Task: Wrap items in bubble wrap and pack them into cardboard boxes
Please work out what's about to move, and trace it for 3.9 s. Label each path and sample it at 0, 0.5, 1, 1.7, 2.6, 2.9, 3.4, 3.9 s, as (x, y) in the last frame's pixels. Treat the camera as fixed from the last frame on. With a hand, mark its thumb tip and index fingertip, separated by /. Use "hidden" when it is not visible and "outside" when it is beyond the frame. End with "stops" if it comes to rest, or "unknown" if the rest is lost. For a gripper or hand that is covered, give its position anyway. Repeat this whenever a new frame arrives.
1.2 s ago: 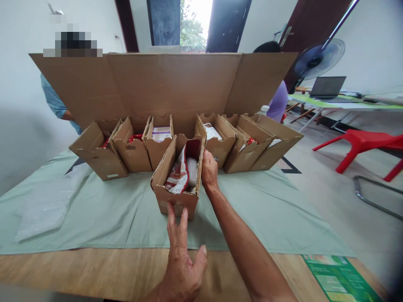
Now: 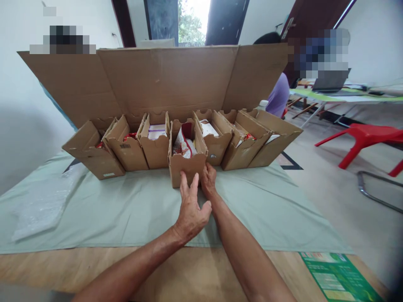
cardboard box with red and white pouch: (187, 154) (185, 141) (177, 134) stops
cardboard box with white and purple packs: (156, 141) (156, 141) (156, 141) (156, 141) (156, 141) (156, 141) (152, 140) (150, 178)
left hand: (205, 202)/(197, 173) (199, 180)/(194, 159) (195, 181)/(191, 161) (168, 199)/(171, 192) (168, 199)/(171, 192) (169, 199)/(172, 191) (157, 184)/(156, 175) (128, 170)/(134, 169)
right hand: (203, 161)/(197, 162) (199, 165)/(197, 163) (199, 165)/(197, 163) (231, 168)/(235, 163) (245, 162)/(252, 154) (241, 157)/(243, 152) (157, 141)/(153, 138) (187, 201)/(182, 203)

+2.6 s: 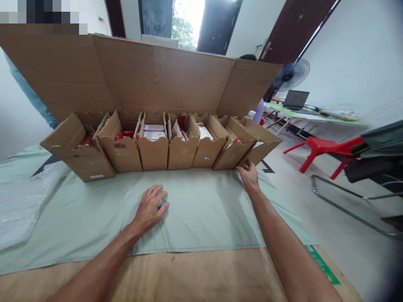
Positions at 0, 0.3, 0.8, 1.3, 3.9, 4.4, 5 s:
cardboard box with white and purple packs: (154, 141) (154, 141) (150, 140) (156, 183) (178, 171) stops
bubble wrap sheet: (19, 210) (19, 210) (19, 210) (19, 210) (103, 219) (157, 228) (159, 222)
left hand: (164, 202)/(167, 195) (165, 202)/(168, 194) (152, 187)/(152, 177) (120, 172)/(127, 170) (110, 234)/(117, 233) (158, 251)/(161, 244) (143, 237)/(151, 235)
right hand: (236, 166)/(242, 159) (235, 161)/(237, 157) (156, 142)/(151, 139) (197, 208)/(191, 210) unknown

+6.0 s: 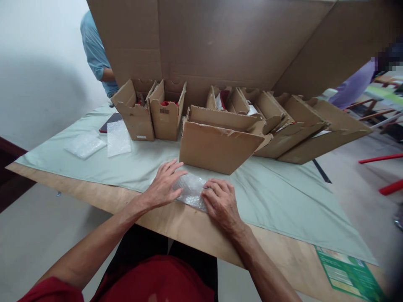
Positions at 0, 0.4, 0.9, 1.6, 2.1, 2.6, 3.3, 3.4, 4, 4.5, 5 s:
bubble wrap sheet: (191, 190) (187, 197) (194, 193) (187, 205) (187, 205) (184, 205) (185, 203) (183, 203) (186, 202) (188, 201) (193, 203)
left hand: (179, 187)/(187, 177) (174, 189)/(181, 184) (160, 189)/(165, 194) (181, 199)/(184, 181) (173, 190)/(179, 178) (174, 193)/(179, 182) (168, 192)/(172, 181) (171, 193)/(176, 183) (169, 183)/(169, 170) (165, 179)/(167, 170) (167, 195)/(173, 189)
right hand: (204, 192)/(201, 195) (206, 195)/(198, 194) (228, 207)/(226, 212) (192, 197)/(188, 182) (200, 192)/(198, 182) (189, 193)/(189, 179) (198, 195)/(199, 181) (189, 196)/(190, 181) (203, 195)/(204, 182) (220, 187)/(219, 182) (229, 234)/(219, 221)

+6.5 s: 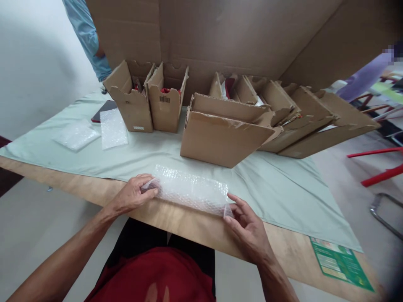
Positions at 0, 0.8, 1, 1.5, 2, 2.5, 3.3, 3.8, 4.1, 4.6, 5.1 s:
bubble wrap sheet: (190, 190) (189, 189) (189, 189) (190, 193) (172, 184) (168, 195) (160, 179) (159, 170) (156, 169) (164, 183) (165, 185)
left hand: (156, 189)/(158, 190) (154, 180)/(152, 182) (156, 180)/(155, 183) (154, 182)/(152, 184) (150, 156)/(150, 146) (161, 180)/(167, 174) (155, 195)/(165, 181) (154, 179)/(154, 176) (147, 176)/(143, 159) (155, 193)/(160, 190) (159, 193)/(161, 185)
right hand: (224, 212)/(225, 196) (219, 189)/(220, 183) (219, 191)/(219, 189) (220, 195)/(218, 194) (193, 206)/(189, 194) (183, 214)/(182, 216) (173, 183)/(174, 187) (173, 185)/(165, 176) (169, 188)/(163, 179) (174, 189)/(172, 193) (177, 193)/(169, 190)

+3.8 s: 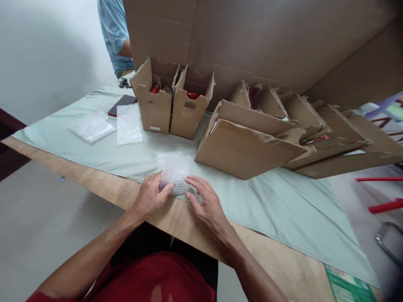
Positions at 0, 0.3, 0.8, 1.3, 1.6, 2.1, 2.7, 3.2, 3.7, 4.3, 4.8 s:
cardboard box with white and purple packs: (247, 142) (247, 142) (247, 142) (247, 142) (247, 142) (247, 142) (247, 142) (258, 145) stops
bubble wrap sheet: (174, 174) (171, 172) (179, 189) (180, 191) (179, 195) (183, 197) (238, 208) (244, 207) (246, 202) (228, 201) (227, 206)
left hand: (169, 182)/(168, 179) (162, 179)/(159, 161) (170, 198)/(175, 195) (175, 199)/(177, 190) (172, 186)/(174, 180) (183, 198)/(185, 191) (237, 150)/(248, 130) (228, 154)/(237, 155) (222, 174)/(238, 163) (221, 208)/(220, 179) (212, 193)/(201, 170)
right hand: (189, 192)/(182, 181) (182, 193)/(176, 183) (189, 197)/(186, 200) (191, 200)/(183, 196) (188, 204)/(183, 193) (193, 206)/(187, 201) (236, 208)/(235, 209) (242, 208)/(246, 212) (244, 205)/(242, 205) (237, 215)/(226, 192) (248, 200)/(239, 201)

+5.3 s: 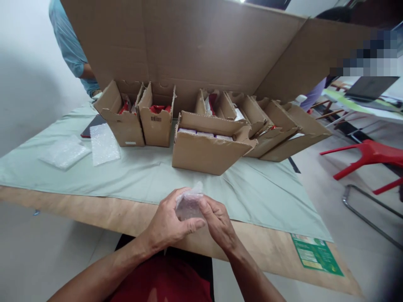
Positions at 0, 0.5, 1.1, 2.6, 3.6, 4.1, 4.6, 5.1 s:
cardboard box with white and purple packs: (211, 145) (211, 145) (211, 145) (213, 148) (177, 159) (181, 151) (184, 146) (187, 131)
bubble wrap sheet: (190, 206) (230, 125) (212, 135) (179, 146) stops
left hand: (199, 215)/(194, 193) (182, 104)/(186, 94) (185, 120)/(187, 126) (189, 151)/(183, 140) (170, 193)/(139, 165) (188, 208)/(170, 181) (191, 206)/(177, 181) (198, 182)/(187, 156)
right hand: (199, 196)/(187, 203) (278, 118)/(279, 110) (239, 130)/(238, 136) (231, 158)/(242, 138) (220, 141)/(211, 124) (207, 131)/(205, 120) (206, 135)/(198, 123) (202, 142)/(193, 144)

